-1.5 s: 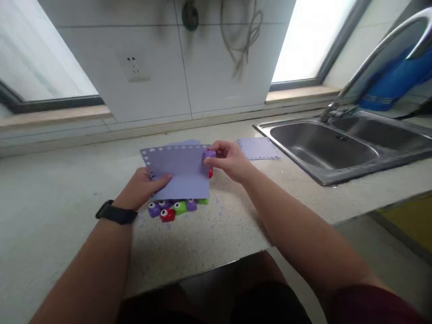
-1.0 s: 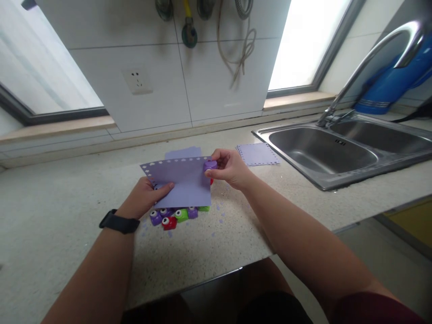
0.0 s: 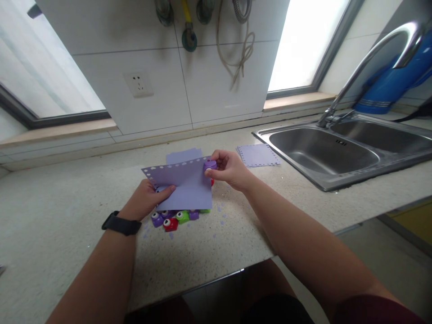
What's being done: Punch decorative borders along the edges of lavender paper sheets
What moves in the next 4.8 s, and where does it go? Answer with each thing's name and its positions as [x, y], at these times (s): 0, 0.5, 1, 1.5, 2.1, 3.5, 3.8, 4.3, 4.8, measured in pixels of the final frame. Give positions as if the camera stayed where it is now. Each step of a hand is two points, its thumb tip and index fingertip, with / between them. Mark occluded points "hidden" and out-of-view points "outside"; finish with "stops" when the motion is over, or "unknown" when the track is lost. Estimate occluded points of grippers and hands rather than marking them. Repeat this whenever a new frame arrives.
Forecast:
lavender paper sheet with punched edges: [182, 184] [182, 185] [182, 184] [179, 177] [177, 172] [167, 165] stops
purple craft punch: [211, 167] [211, 168] [211, 167] [215, 155] [211, 159] [206, 186] [206, 187] [207, 186] [209, 185]
left hand: [177, 186]/[178, 181] [179, 187]/[179, 181] [178, 187]/[178, 180] [174, 183]/[174, 179] [171, 179]/[172, 176] [163, 172]/[163, 168] stops
right hand: [203, 175]/[212, 165] [204, 179]/[214, 166] [203, 178]/[212, 166] [210, 156]/[212, 156] [207, 159]/[209, 160] [205, 185]/[211, 187] [205, 186]/[209, 185] [207, 191]/[204, 170] [211, 189]/[202, 172]

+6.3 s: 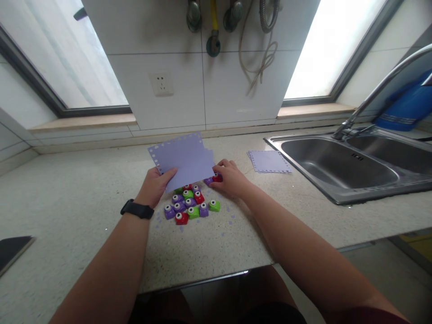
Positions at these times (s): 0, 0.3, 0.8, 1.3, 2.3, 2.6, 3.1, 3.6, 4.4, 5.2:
lavender paper sheet with punched edges: [182, 162] [182, 162] [181, 161] [179, 158] [186, 163] [190, 166] [192, 170] [195, 173] stops
green craft punch: [215, 206] [215, 206] [215, 206] [215, 206] [226, 158] [225, 154] [225, 154] [224, 155] [223, 155] [220, 164]
left hand: [179, 169]/[178, 165] [179, 168]/[177, 164] [177, 168]/[176, 164] [173, 167]/[174, 164] [180, 171]/[181, 166] [183, 173]/[185, 169] [186, 177]/[187, 174] [188, 179]/[189, 176] [189, 180]/[189, 178] [189, 182]/[187, 183]
right hand: [210, 184]/[211, 175] [219, 183]/[211, 179] [215, 170]/[213, 164] [217, 177]/[221, 182] [224, 162]/[227, 155] [228, 154]/[228, 152] [227, 154]/[226, 153] [226, 154]/[226, 154] [224, 157]/[224, 154] [219, 169]/[218, 158]

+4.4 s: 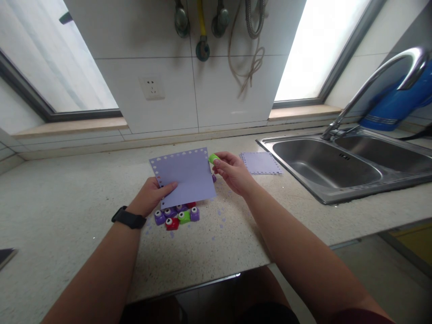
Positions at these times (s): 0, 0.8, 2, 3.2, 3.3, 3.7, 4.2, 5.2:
green craft punch: [213, 158] [211, 167] [212, 169] [212, 171] [213, 171] [214, 172] stops
left hand: [179, 185]/[180, 182] [179, 186]/[179, 187] stops
right hand: [213, 161]/[214, 158] [209, 173]/[208, 161] [206, 178]/[206, 168] [206, 178]/[209, 170] [206, 178]/[210, 171] [207, 179]/[214, 172] [208, 181]/[216, 171] [208, 181]/[219, 173]

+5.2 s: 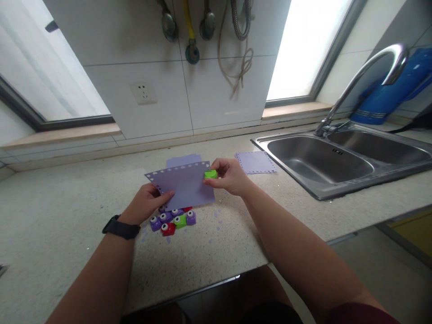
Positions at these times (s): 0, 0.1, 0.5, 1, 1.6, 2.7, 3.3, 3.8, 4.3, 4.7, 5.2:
lavender paper sheet with punched edges: [183, 185] [183, 186] [186, 186] [181, 187] [182, 189] [178, 177] [174, 172] [164, 174] [157, 182] [155, 180] [149, 177]
green craft punch: [211, 175] [211, 174] [211, 176] [210, 185] [210, 184] [212, 166] hidden hidden [203, 191] [202, 188] [205, 186]
left hand: [176, 193]/[175, 193] [177, 194]/[172, 196] [176, 192]/[172, 190] [171, 190]/[173, 181] [171, 190]/[174, 187] [166, 180]/[165, 181] [161, 178]/[161, 173] [150, 181]/[152, 177] [145, 187]/[147, 183] [143, 186]/[146, 182] [140, 185]/[140, 180]
right hand: [202, 184]/[213, 175] [203, 183]/[213, 175] [202, 185]/[212, 177] [202, 194]/[211, 188] [202, 195]/[209, 185] [206, 168]/[207, 168] [203, 179]/[208, 180] [201, 190]/[210, 191] [200, 187]/[210, 189] [204, 188]/[208, 185] [208, 189]/[210, 186]

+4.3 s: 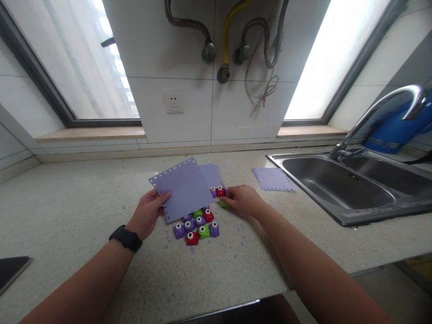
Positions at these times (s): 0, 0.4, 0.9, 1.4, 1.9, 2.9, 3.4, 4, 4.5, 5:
lavender paper sheet with punched edges: [182, 189] [181, 187] [174, 183] [178, 186] [179, 186] [180, 187] [181, 187] [181, 188] [188, 198] [191, 202]
purple craft punch: [205, 206] [205, 206] [205, 206] [205, 206] [205, 206] [211, 206] [214, 207] [222, 190] [223, 182] [221, 183]
left hand: [173, 193]/[172, 189] [170, 192]/[170, 187] [167, 190]/[165, 185] [170, 191]/[169, 186] [170, 191]/[168, 186] [171, 191]/[170, 186] [171, 192]/[171, 186] [172, 192]/[171, 186] [177, 197]/[177, 192] [180, 201]/[179, 194]
right hand: [221, 198]/[229, 202] [225, 200]/[228, 197] [229, 202]/[230, 198] [230, 192]/[230, 193] [230, 194]/[225, 194] [212, 210]/[212, 205] [215, 213]/[213, 207] [222, 195]/[220, 189] [223, 184]/[225, 179] [223, 182]/[224, 180]

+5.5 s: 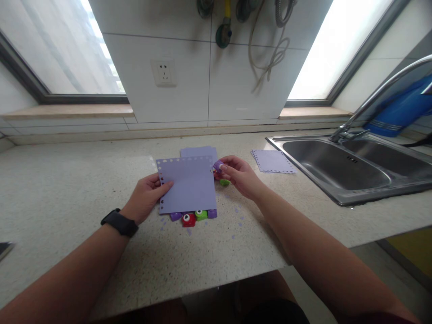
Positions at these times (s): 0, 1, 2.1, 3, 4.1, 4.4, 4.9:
purple craft punch: [218, 166] [219, 167] [219, 167] [219, 168] [215, 175] stops
right hand: [220, 165]/[220, 164] [219, 168]/[221, 164] [219, 169]/[221, 165] [219, 170]/[222, 165] [214, 178]/[213, 173] [214, 177]/[215, 171] [213, 183]/[213, 174]

